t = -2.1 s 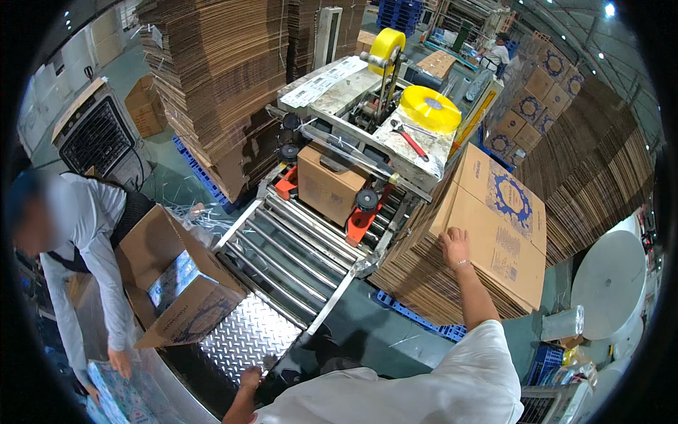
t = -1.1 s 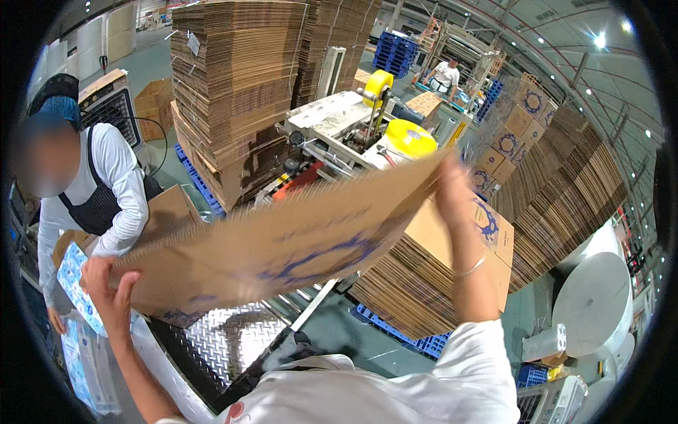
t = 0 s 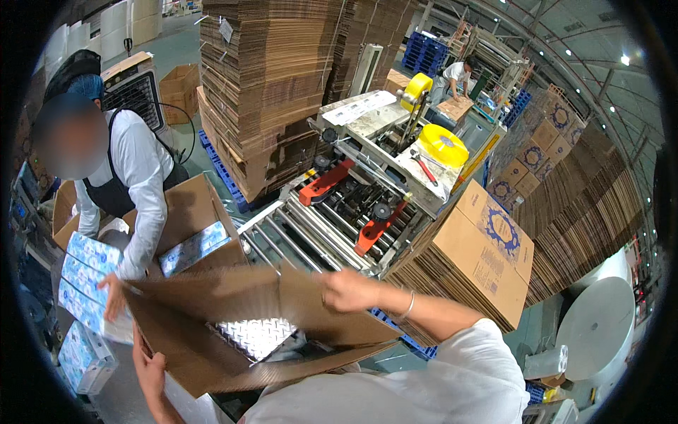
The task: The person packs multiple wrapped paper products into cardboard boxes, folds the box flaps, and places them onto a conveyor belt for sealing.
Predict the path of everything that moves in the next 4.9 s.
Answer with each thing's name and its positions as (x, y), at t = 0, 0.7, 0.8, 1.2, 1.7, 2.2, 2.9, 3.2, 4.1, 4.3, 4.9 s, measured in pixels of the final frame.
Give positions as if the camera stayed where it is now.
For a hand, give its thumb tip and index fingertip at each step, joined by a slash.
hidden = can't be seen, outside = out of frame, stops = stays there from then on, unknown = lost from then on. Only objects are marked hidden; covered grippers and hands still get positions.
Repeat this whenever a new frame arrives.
brown MANHUA cardboard box: (254, 329) (263, 308) (271, 312) (250, 318) (291, 286) (267, 330) (249, 340) (234, 360) stops
blue floral tissue pack: (87, 358) (87, 358) (87, 358) (87, 358) (87, 358) (87, 358) (87, 358) (87, 358) (102, 372) hidden (131, 417)
left hand: (160, 353)/(140, 314) (223, 336)/(181, 305) (225, 328)/(190, 310) (152, 336)/(140, 326) (202, 317)/(213, 311) (189, 351)/(175, 345) (142, 373)/(147, 375) (100, 369)/(111, 373) (140, 423)/outside outside unknown
right hand: (320, 295)/(316, 279) (276, 305)/(272, 289) (294, 307)/(290, 296) (311, 298)/(318, 305) (304, 308)/(307, 311) (327, 288)/(324, 285) (273, 295)/(259, 266) (144, 339)/(122, 318) (117, 349)/(120, 340) (127, 403)/(119, 395) (86, 361)/(65, 336)

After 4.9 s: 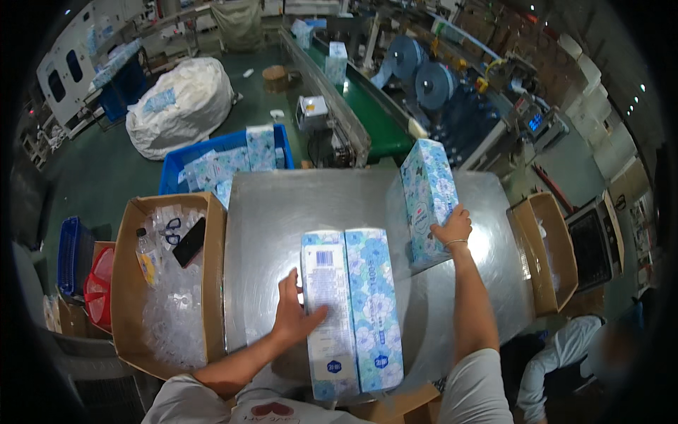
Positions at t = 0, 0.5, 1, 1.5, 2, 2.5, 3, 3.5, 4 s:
blue floral tissue pack: (374, 307) (380, 313) (488, 363) outside outside outside (373, 420) outside outside
blue floral tissue pack: (328, 313) (333, 309) (378, 292) outside stops
blue floral tissue pack: (429, 201) (420, 325) (567, 389) outside (406, 419) stops
blue floral tissue pack: hidden hidden hidden hidden hidden (417, 203) (417, 203) (417, 203) (383, 212)
left hand: (321, 308)/(301, 276) (320, 260)/(339, 266) (387, 348)/(396, 339) outside outside/(359, 420) (338, 411)/(344, 403) (177, 284)/(175, 282) (207, 321)/(205, 322) (154, 294)/(157, 296)
right hand: (430, 231)/(458, 205) (424, 305)/(412, 303) (507, 410)/(524, 370) outside/(415, 420) outside (370, 412)/(381, 408) outside/(387, 417) (355, 408)/(357, 396) (385, 251)/(399, 230)

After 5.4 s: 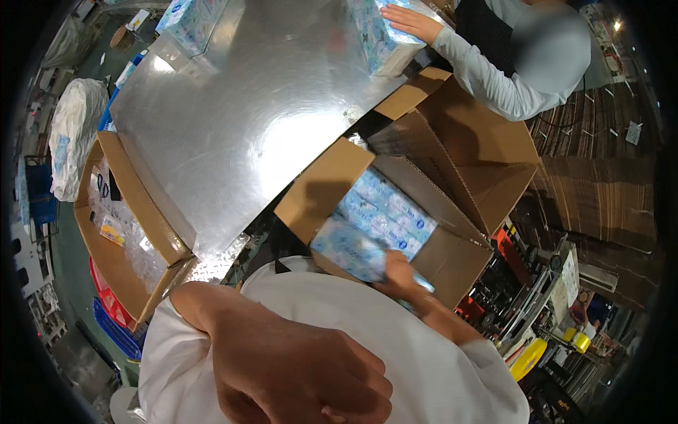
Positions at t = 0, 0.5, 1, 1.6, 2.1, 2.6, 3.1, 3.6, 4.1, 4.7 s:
blue floral tissue pack: (358, 252) (344, 236) (349, 224) (355, 195) (348, 221) (349, 225) (353, 223) (321, 207) (239, 165) (239, 165)
blue floral tissue pack: hidden hidden hidden hidden hidden hidden hidden (123, 107) (173, 138) (216, 153)
blue floral tissue pack: hidden hidden hidden hidden hidden hidden hidden hidden outside (211, 107)
right hand: (383, 281)/(392, 250) (364, 262)/(374, 233) (364, 249)/(379, 229) (376, 236)/(387, 221) (356, 247)/(375, 230) (359, 250)/(376, 232) (373, 247)/(386, 233) (253, 132)/(266, 109) outside (311, 85)/(328, 66)

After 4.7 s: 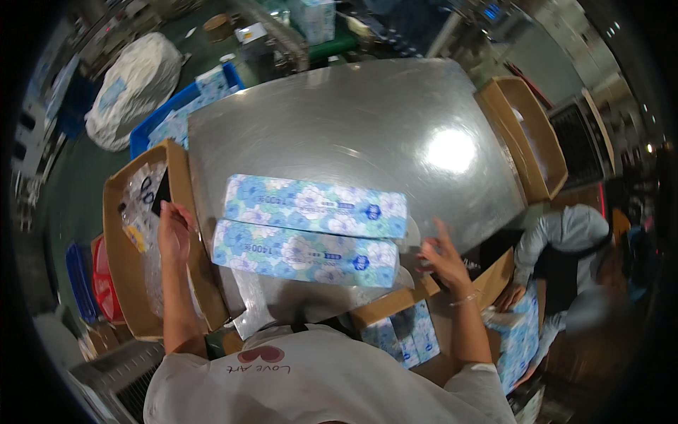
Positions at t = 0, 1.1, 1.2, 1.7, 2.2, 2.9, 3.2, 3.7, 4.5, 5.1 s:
brown MANHUA cardboard box: (408, 334) (408, 364) (399, 354) (441, 380) (439, 383) (487, 414) outside outside outside hidden
brown MANHUA cardboard box: hidden outside outside outside outside outside outside outside outside (448, 423)
blue floral tissue pack: (305, 254) (416, 363) (426, 374) (426, 374) hidden hidden hidden hidden hidden hidden
blue floral tissue pack: (316, 207) (429, 344) (433, 343) (433, 343) hidden hidden hidden hidden hidden hidden
left hand: (172, 207)/(189, 212) (396, 286)/(393, 273) (378, 273)/(368, 265) (363, 367)/(386, 355) (393, 326)/(398, 303) (415, 352)/(419, 341) (284, 276)/(289, 269) (380, 324)/(376, 323) outside/(495, 415) (462, 341)/(461, 289)
right hand: (422, 247)/(433, 222) (400, 367)/(425, 359) (419, 379)/(432, 374) (425, 362)/(426, 366) (424, 377)/(434, 379) (448, 374)/(469, 375) (444, 414)/(451, 418) outside unknown

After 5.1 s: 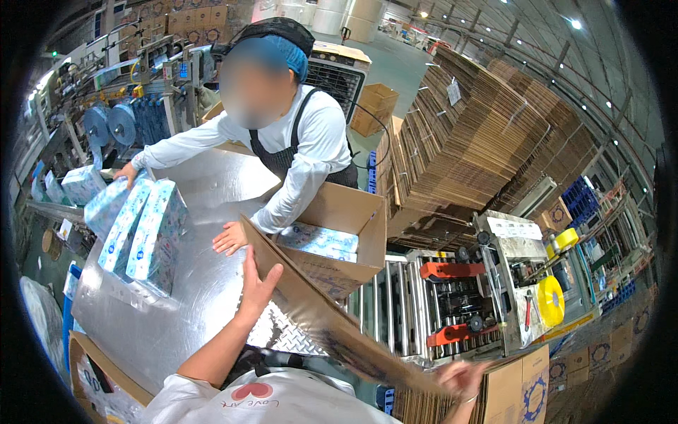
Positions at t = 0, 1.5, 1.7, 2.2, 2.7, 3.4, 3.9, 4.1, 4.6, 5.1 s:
brown MANHUA cardboard box: (339, 323) (318, 314) (314, 314) (305, 298) (359, 321) (331, 331) (292, 313) (208, 299) stops
blue floral tissue pack: hidden hidden (101, 217) (101, 217) (101, 217) (101, 217) (105, 216) (108, 219) (148, 337) (144, 318)
blue floral tissue pack: (83, 184) (83, 184) (83, 184) (83, 184) (83, 184) (83, 184) (83, 184) (83, 184) (123, 191) (152, 286)
blue floral tissue pack: hidden hidden hidden hidden (83, 186) (83, 186) (83, 186) (83, 186) (83, 186) (95, 220)
left hand: (284, 268)/(252, 244) (331, 347)/(326, 326) (294, 314)/(272, 266) (232, 260)/(225, 247) (288, 287)/(286, 285) (286, 314)/(281, 303) (112, 234)/(95, 218) (99, 241)/(82, 221) (151, 343)/(142, 342) (142, 319)/(141, 323)
right hand: (470, 362)/(450, 361) (363, 254)/(361, 247) (334, 314)/(338, 295) (382, 336)/(371, 345) (373, 347)/(368, 343) (409, 329)/(404, 323) (358, 286)/(367, 262) (260, 267)/(257, 246) (156, 193)/(138, 175) (99, 251)/(96, 230)

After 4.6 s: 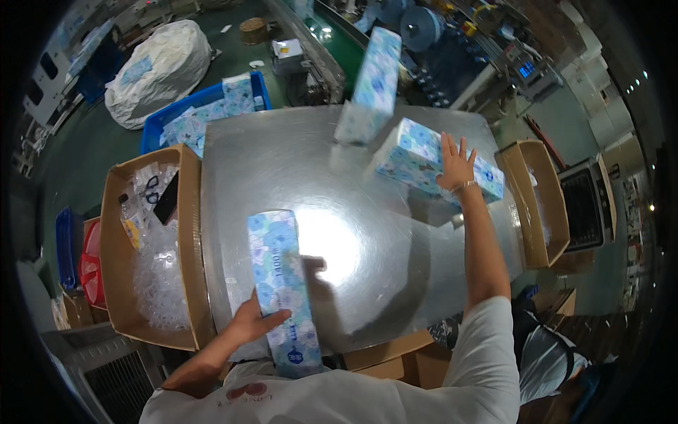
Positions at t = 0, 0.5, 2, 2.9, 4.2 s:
blue floral tissue pack: (284, 291) (301, 271) (310, 278) (334, 398) hidden
blue floral tissue pack: (436, 161) (351, 267) (505, 324) (354, 374) hidden
blue floral tissue pack: (373, 85) (355, 122) (598, 382) (391, 375) (379, 340)
blue floral tissue pack: hidden (307, 26) (307, 26) (307, 26) (367, 139)
left hand: (289, 318)/(270, 284) (303, 285)/(291, 266) (319, 286)/(325, 271) (325, 379)/(339, 373) (186, 275)/(179, 274)
right hand: (442, 179)/(445, 140) (324, 155)/(342, 125) (465, 379)/(472, 336) (350, 393)/(385, 368) (395, 168)/(418, 141)

